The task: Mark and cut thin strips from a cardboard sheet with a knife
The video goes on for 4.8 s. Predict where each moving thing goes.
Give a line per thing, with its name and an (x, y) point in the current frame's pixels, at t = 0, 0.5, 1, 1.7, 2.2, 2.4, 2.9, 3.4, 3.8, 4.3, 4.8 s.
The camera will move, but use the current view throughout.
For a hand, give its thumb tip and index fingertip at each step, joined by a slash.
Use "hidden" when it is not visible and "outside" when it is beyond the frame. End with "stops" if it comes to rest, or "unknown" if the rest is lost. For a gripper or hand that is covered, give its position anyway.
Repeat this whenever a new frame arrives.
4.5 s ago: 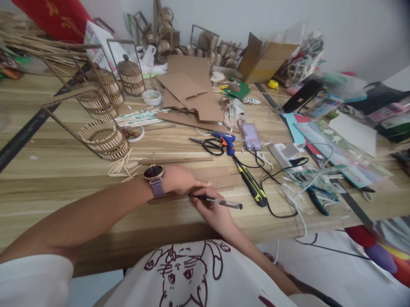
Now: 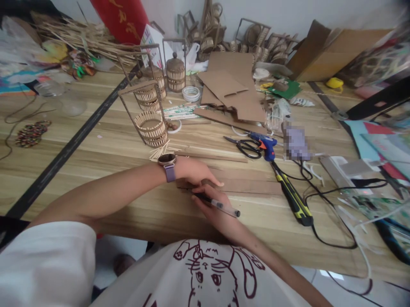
black and clear pen: (215, 204) (206, 201) (270, 207) (244, 165) (240, 155) stops
narrow cardboard strip: (231, 186) (230, 185) (228, 184) (229, 184) (230, 179) (231, 176) (229, 177) (226, 176) (226, 175) (221, 163) (222, 157)
left hand: (198, 181)/(221, 187) (199, 183)/(222, 188) (198, 184)/(222, 184) (209, 189)/(221, 186) (212, 182)/(219, 180) (214, 178)/(220, 176) (209, 179)/(218, 172) (210, 180)/(215, 166) (210, 182)/(215, 165) (211, 180)/(209, 182) (210, 181)/(216, 173)
right hand: (195, 196)/(193, 195) (190, 195)/(186, 194) (242, 198)/(240, 200) (254, 166)/(252, 166) (247, 189)/(243, 174) (250, 182)/(242, 171) (248, 182)/(241, 172) (247, 180)/(240, 170) (250, 179)/(240, 170) (247, 172)/(241, 165) (244, 168)/(241, 161)

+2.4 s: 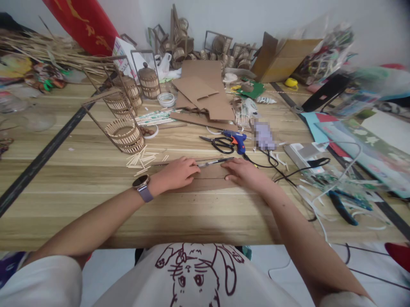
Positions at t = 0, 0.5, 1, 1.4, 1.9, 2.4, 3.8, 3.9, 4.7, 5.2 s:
narrow cardboard strip: (206, 172) (205, 173) (202, 173) (202, 172) (197, 161) (197, 155) stops
yellow and black utility knife: (264, 183) (264, 183) (264, 183) (264, 183) (264, 183) (264, 183) (264, 183) (264, 183) (258, 186) (229, 168)
left hand: (191, 176)/(198, 174) (188, 178)/(196, 170) (188, 179)/(193, 165) (189, 180)/(193, 164) (189, 178)/(188, 180) (189, 180)/(194, 171) (187, 178)/(193, 173) stops
right hand: (226, 176)/(219, 167) (224, 176)/(217, 168) (223, 174)/(216, 166) (224, 173)/(216, 166) (222, 166)/(217, 161) (219, 164)/(217, 158) (222, 144)/(218, 145) (230, 144)/(227, 145) (249, 174)/(249, 175) (224, 158)/(221, 152)

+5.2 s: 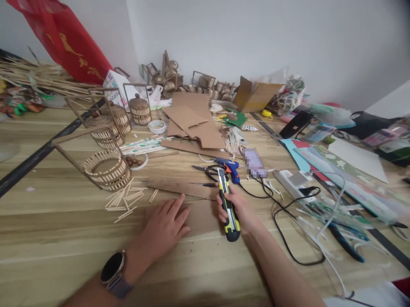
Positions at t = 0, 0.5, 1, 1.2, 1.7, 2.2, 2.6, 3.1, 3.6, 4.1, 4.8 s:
rectangular cardboard piece: (195, 217) (195, 217) (195, 217) (195, 217) (195, 217) (195, 217) (195, 217) (192, 220) (192, 215) (191, 217) (183, 225)
yellow and black utility knife: (227, 206) (226, 208) (225, 211) (228, 213) (224, 222) (229, 218) (242, 216) (214, 219) (206, 222) (206, 224) (199, 225)
left hand: (185, 225)/(186, 211) (191, 241)/(188, 213) (188, 239)/(187, 213) (200, 249)/(200, 227) unknown
right hand: (221, 194)/(217, 186) (221, 199)/(220, 192) (219, 204)/(217, 193) (220, 206)/(220, 197) (213, 216)/(213, 205) (219, 207)/(218, 199) (229, 199)/(230, 199) (210, 225)/(205, 219) (200, 229)/(196, 221) (202, 228)/(197, 220) (201, 227)/(202, 224)

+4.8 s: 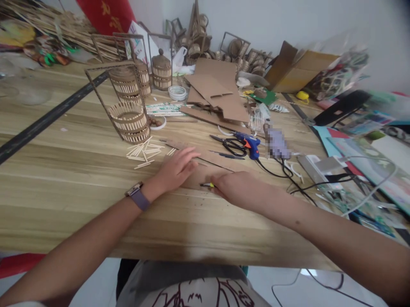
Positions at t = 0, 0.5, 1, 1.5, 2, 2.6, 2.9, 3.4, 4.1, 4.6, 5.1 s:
yellow and black utility knife: (212, 186) (211, 185) (210, 186) (211, 188) (210, 187) (212, 189) (213, 189) (215, 189) (217, 190) (220, 190) (222, 191)
left hand: (197, 164)/(200, 156) (208, 163)/(207, 148) (209, 166)/(209, 151) (210, 167)/(210, 151) stops
right hand: (214, 188)/(214, 187) (216, 186)/(216, 187) (224, 185)/(218, 190) (228, 188)/(218, 192) (229, 188)/(214, 190) (231, 188)/(217, 189) (232, 188)/(219, 191) (233, 189)/(218, 188) (234, 188)/(220, 189) (233, 189)/(225, 191) unknown

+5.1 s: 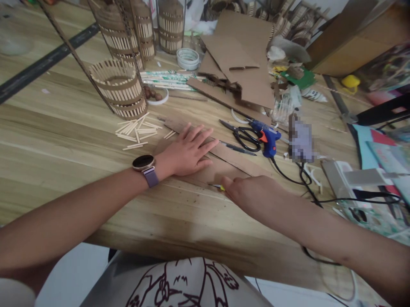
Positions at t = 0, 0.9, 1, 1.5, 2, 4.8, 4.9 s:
yellow and black utility knife: (222, 188) (227, 190) (228, 190) (231, 191) (235, 192) (250, 208) (252, 208)
left hand: (210, 162)/(216, 141) (210, 162)/(218, 141) (210, 163)/(219, 141) (209, 162)/(221, 146) (210, 163)/(219, 148) (212, 166)/(224, 147) (212, 166)/(224, 147)

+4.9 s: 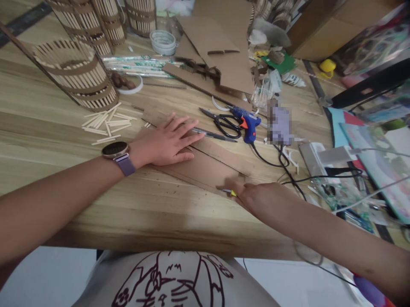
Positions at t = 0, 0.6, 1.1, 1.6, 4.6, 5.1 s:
yellow and black utility knife: (233, 194) (240, 198) (247, 201) (268, 203) hidden (247, 199)
right hand: (243, 193)/(231, 190) (253, 198)/(237, 193) (253, 204)/(250, 203) (258, 205)/(264, 207) unknown

